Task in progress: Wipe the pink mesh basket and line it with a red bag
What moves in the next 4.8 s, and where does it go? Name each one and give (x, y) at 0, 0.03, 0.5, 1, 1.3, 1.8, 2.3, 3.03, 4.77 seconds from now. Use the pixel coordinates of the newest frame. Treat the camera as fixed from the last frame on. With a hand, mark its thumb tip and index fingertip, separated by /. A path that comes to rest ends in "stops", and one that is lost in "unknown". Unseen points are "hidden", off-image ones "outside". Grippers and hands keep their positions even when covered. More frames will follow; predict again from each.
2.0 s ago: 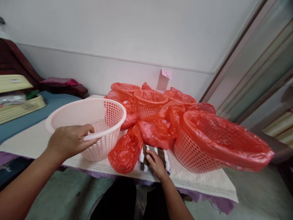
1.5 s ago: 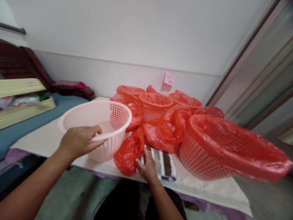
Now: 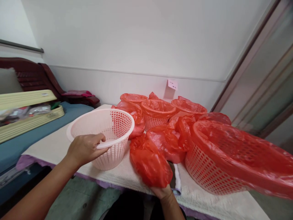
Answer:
pale pink mesh basket: (104, 136) (104, 136) (104, 136) (106, 137) (105, 137) (119, 143) (122, 142) (121, 142) (116, 147)
red plastic bag: (150, 162) (149, 163) (140, 165) (147, 161) (151, 159) (162, 163) (158, 165) (167, 163) outside
left hand: (106, 145)/(102, 142) (106, 145)/(102, 142) (107, 145)/(102, 142) (107, 146)/(102, 142) (108, 150)/(103, 147) (119, 158)/(113, 158) (123, 158)/(118, 156) (124, 156)/(120, 151) outside/(171, 206)
right hand: (159, 165)/(151, 166) (157, 166)/(151, 168) (148, 170)/(146, 171) unknown

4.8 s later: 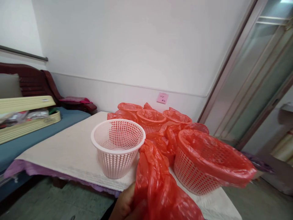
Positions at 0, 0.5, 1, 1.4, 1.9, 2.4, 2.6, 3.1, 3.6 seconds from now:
pale pink mesh basket: (118, 147) (118, 147) (118, 147) (118, 147) (119, 148) (119, 150) (122, 144) (111, 150) (108, 151)
red plastic bag: (160, 186) (162, 179) (140, 163) (130, 136) (125, 139) (123, 146) (125, 147) (120, 153) (120, 160)
left hand: (149, 200)/(155, 185) (149, 208)/(153, 217) (116, 136)/(121, 134) (108, 139)/(110, 137) (117, 162)/(120, 161) (120, 143)/(125, 132) (114, 159)/(117, 158) (112, 180)/(119, 176) (123, 186)/(123, 181)

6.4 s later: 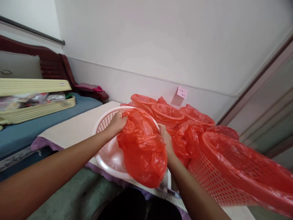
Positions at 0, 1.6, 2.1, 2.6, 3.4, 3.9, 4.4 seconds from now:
pale pink mesh basket: (120, 145) (125, 146) (123, 147) (125, 138) (126, 142) stops
red plastic bag: (142, 147) (140, 134) (137, 133) (137, 136) (132, 121) (132, 118) (130, 117)
left hand: (128, 118)/(132, 117) (122, 114)/(124, 115) (119, 112)/(121, 112) (122, 121)/(122, 122) (111, 114)/(111, 117) (113, 121)/(115, 110) (112, 117)/(114, 110)

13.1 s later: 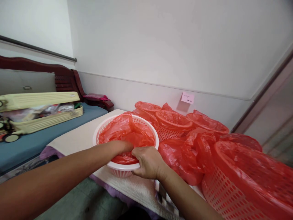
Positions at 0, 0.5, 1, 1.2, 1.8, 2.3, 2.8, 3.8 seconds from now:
pale pink mesh basket: (125, 144) (126, 145) (125, 145) (127, 145) (129, 144) (124, 146) (124, 148) (129, 151)
red plastic bag: (127, 136) (126, 137) (125, 136) (127, 136) (129, 138) (126, 141) (128, 144) (132, 147)
right hand: (132, 168)/(136, 161) (131, 168)/(136, 161) (129, 169)/(135, 162) (133, 168)/(137, 162) (132, 167)/(137, 161) (137, 172)/(142, 165) (157, 154)/(158, 157) (164, 139)/(164, 140)

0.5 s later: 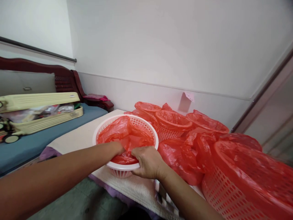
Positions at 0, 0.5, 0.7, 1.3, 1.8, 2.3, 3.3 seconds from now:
pale pink mesh basket: (125, 145) (124, 145) (126, 145) (129, 144) (124, 146) (123, 148) (128, 151)
red plastic bag: (125, 137) (125, 136) (127, 136) (129, 138) (126, 141) (128, 144) (132, 147)
right hand: (131, 168)/(136, 161) (128, 169)/(134, 162) (132, 168)/(136, 162) (132, 167)/(137, 161) (136, 172)/(142, 165) (157, 154)/(157, 157) (163, 139)/(163, 140)

